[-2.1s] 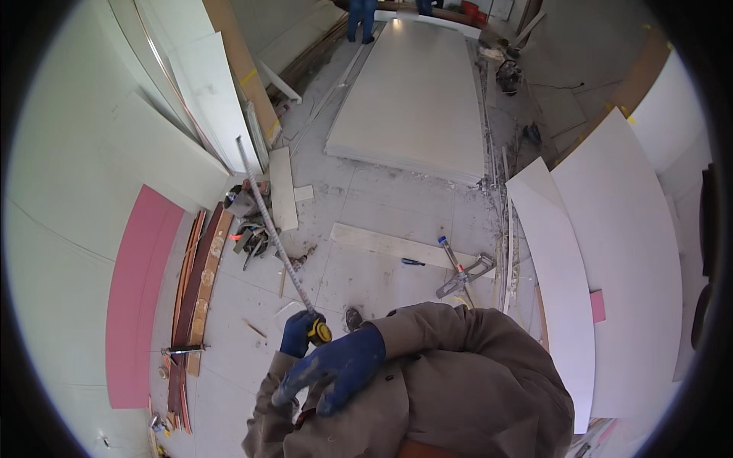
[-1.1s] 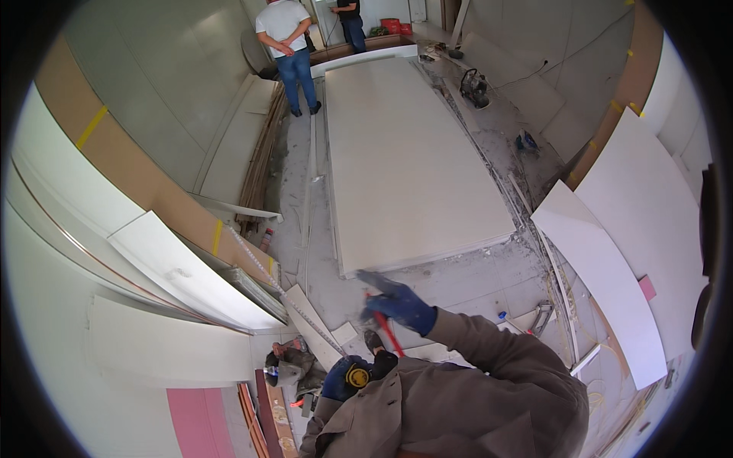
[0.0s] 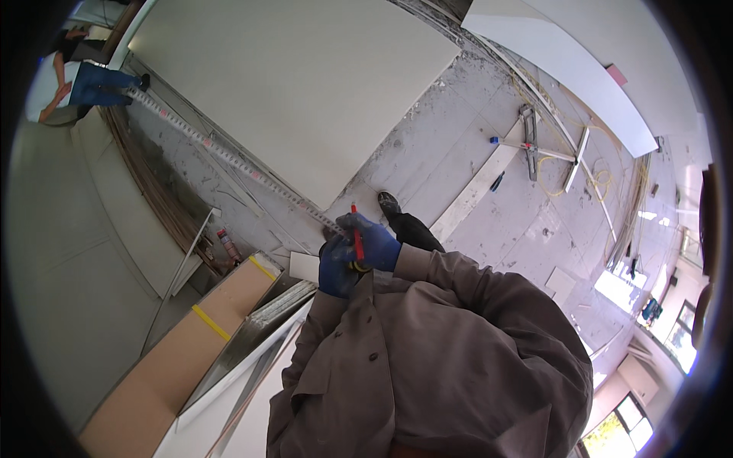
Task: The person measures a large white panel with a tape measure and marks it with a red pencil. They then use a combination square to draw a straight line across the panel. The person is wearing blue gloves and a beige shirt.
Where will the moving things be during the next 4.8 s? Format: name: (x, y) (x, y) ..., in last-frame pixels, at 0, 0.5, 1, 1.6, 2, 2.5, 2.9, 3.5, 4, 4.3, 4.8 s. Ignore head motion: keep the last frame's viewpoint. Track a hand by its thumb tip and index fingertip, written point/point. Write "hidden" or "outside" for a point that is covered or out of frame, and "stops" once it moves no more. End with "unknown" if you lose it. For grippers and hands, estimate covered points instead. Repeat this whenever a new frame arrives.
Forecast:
yellow and black tape measure: (360, 266) (370, 274) (373, 203) (357, 174) (361, 171) (362, 173) (364, 172) (362, 165) (372, 155) (367, 156) (354, 174)
red pencil: (357, 234) (385, 264) (386, 199) hidden hidden hidden hidden (372, 152) (382, 142) (376, 142) (364, 159)
large white panel: (298, 80) (298, 80) (298, 80) (301, 99) (301, 92) (325, 144) (326, 130) (296, 83) (293, 74) (287, 75) (294, 87)
left hand: (355, 249)/(357, 235) (294, 190)/(300, 187) (321, 212)/(322, 213) (324, 209)/(326, 209) (323, 207)/(324, 209) (319, 212)/(323, 213) (316, 208)/(318, 209) (304, 184)/(307, 181) (304, 177)/(305, 172) (296, 181)/(298, 175) (285, 192)/(287, 187)
right hand: (341, 256)/(341, 227) (370, 253)/(366, 251) (378, 188)/(376, 186) (359, 162)/(359, 164) (361, 156)/(361, 158) (361, 158)/(360, 159) (361, 157)/(360, 157) (362, 149)/(361, 148) (368, 139)/(369, 140) (362, 139)/(363, 141) (352, 157)/(352, 154)

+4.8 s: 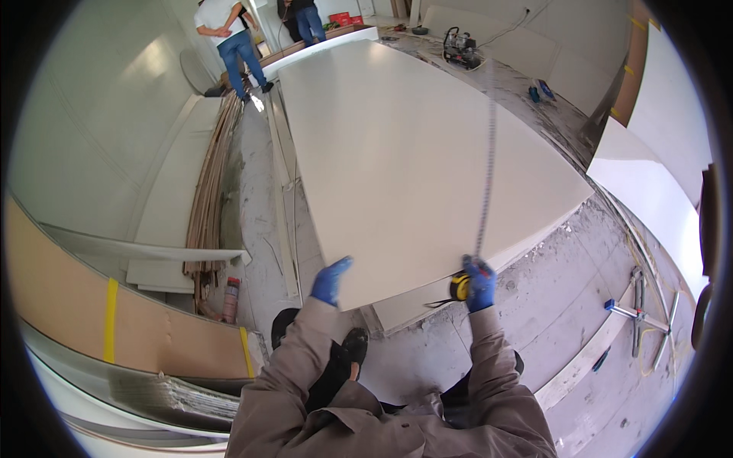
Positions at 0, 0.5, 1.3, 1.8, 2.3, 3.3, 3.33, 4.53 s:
yellow and black tape measure: (460, 287) (525, 269) (537, 303) (439, 368) (520, 354) (598, 242) (601, 238) (658, 342)
red pencil: (484, 269) (514, 276) (557, 286) (453, 366) (538, 347) (606, 221) (608, 218) hidden
large white panel: (418, 166) (428, 160) (449, 197) (452, 223) (412, 174) (421, 71) (425, 69) (513, 119)
left hand: (352, 257)/(359, 255) (432, 260)/(437, 260) (436, 301)/(438, 298) (327, 346)/(338, 343) (373, 361)/(376, 354) (360, 216)/(363, 236) (385, 212)/(383, 234) outside
right hand: (469, 258)/(470, 256) (528, 243)/(526, 242) (541, 276)/(538, 273) (448, 352)/(447, 344) (536, 327)/(535, 326) (594, 219)/(591, 220) (596, 214)/(594, 217) (654, 319)/(649, 323)

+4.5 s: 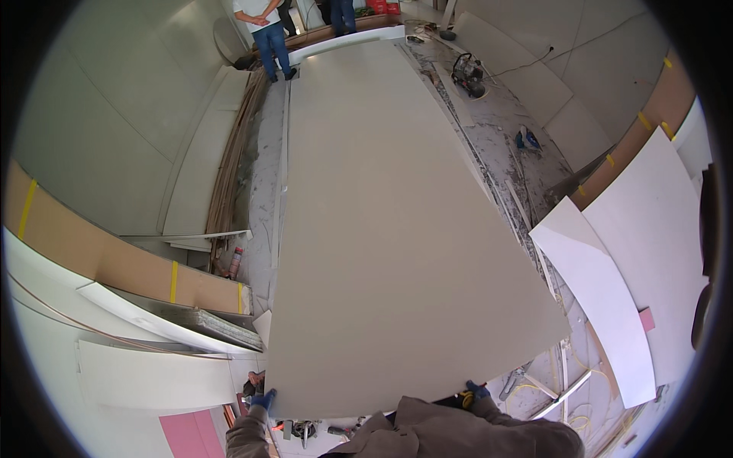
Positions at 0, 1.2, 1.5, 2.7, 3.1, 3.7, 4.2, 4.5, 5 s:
yellow and black tape measure: (466, 398) (431, 349) (457, 366) (453, 351) (442, 333) (321, 362) (298, 322) (320, 344) (309, 348)
red pencil: hidden hidden hidden (463, 342) (450, 324) (324, 340) (304, 323) (333, 344) hidden
large white panel: (389, 223) (380, 203) (388, 213) (390, 227) (386, 239) (396, 194) stops
left hand: (276, 389)/(263, 382) (265, 325)/(266, 336) (294, 361)/(293, 367) (309, 347)/(310, 353) (319, 338)/(315, 343) (323, 347)/(335, 350) (294, 319)/(309, 319) (317, 340)/(325, 336) (280, 187)/(282, 188)
right hand: (470, 380)/(467, 380) (438, 331)/(437, 335) (463, 349)/(461, 350) (456, 336)/(453, 341) (448, 322)/(445, 327) (317, 339)/(319, 335) (284, 335)/(294, 314) (317, 347)/(328, 335) (340, 403)/(336, 407)

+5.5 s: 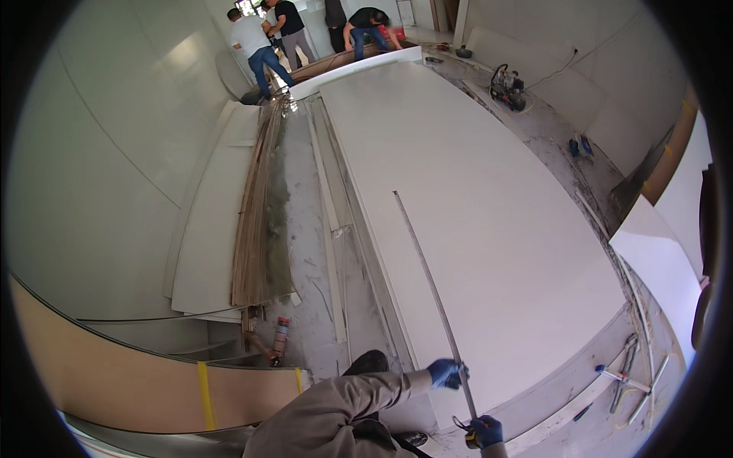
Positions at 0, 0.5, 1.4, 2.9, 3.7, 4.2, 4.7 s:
yellow and black tape measure: (473, 437) (483, 433) (470, 432) (462, 408) (447, 371) (463, 412) (459, 388)
left hand: (460, 363)/(464, 368) (440, 277)/(442, 280) (434, 281)/(437, 282) (420, 301)/(419, 294) (420, 296)/(422, 296) (423, 273)/(426, 275) (422, 289)/(423, 295)
right hand: (471, 424)/(472, 426) (484, 422)/(483, 424) (471, 421)/(470, 424) (463, 395)/(462, 397) (444, 358)/(444, 360) (466, 401)/(465, 401) (459, 374)/(458, 376)

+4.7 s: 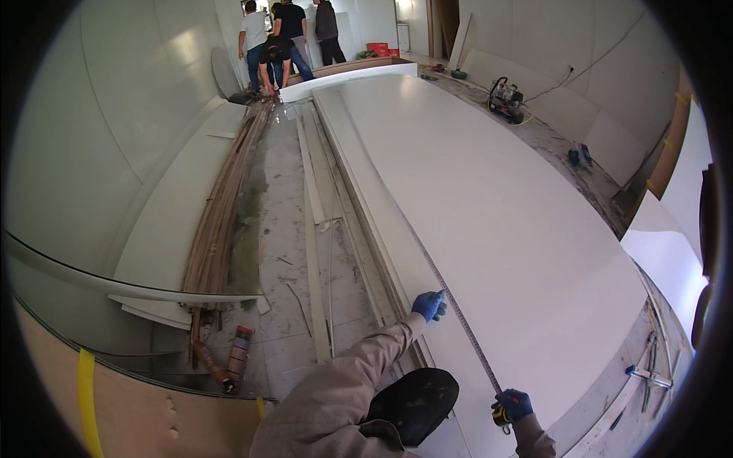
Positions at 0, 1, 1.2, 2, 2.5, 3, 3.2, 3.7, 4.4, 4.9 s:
yellow and black tape measure: (500, 416) (481, 378) (484, 367) (537, 447) outside outside outside outside outside (530, 454)
red pencil: hidden hidden hidden hidden outside outside outside outside (560, 456) (530, 438)
left hand: (441, 289)/(441, 299) (441, 289)/(438, 299) (440, 290)/(438, 300) (492, 427)/(478, 429) (456, 453)/(463, 450) (466, 457)/(466, 457) (488, 445)/(500, 431) (494, 436)/(516, 412) outside/(521, 427) (514, 449)/(514, 444)
right hand: (498, 397)/(497, 401) (480, 360)/(480, 363) (486, 348)/(483, 351) (538, 426)/(537, 431) outside outside outside outside (556, 443)/(556, 436) (526, 427)/(524, 424)

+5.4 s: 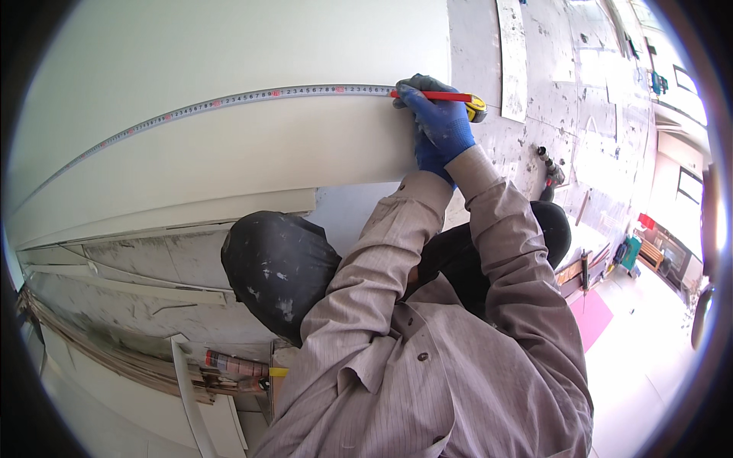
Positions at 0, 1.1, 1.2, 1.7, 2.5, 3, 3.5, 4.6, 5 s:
yellow and black tape measure: (474, 109) (472, 109) (473, 110) (471, 106) (473, 109) (467, 110) (481, 105) (327, 214) (456, 115)
red pencil: (433, 96) (427, 99) (427, 100) (425, 98) (437, 96) (469, 90) (479, 81) (323, 180) (488, 83)
left hand: (449, 110)/(432, 96) (449, 117)/(429, 100) (450, 118)/(430, 100) (451, 120)/(430, 101) (455, 118)/(433, 97) (455, 134)/(450, 91) (462, 132)/(454, 107) unknown
right hand: (405, 92)/(400, 88) (397, 99)/(395, 98) (398, 99)/(395, 99) (398, 99)/(394, 97) (414, 87)/(408, 81) (450, 91)/(456, 78) (464, 89)/(462, 77) (300, 207)/(280, 189) (447, 107)/(438, 90)

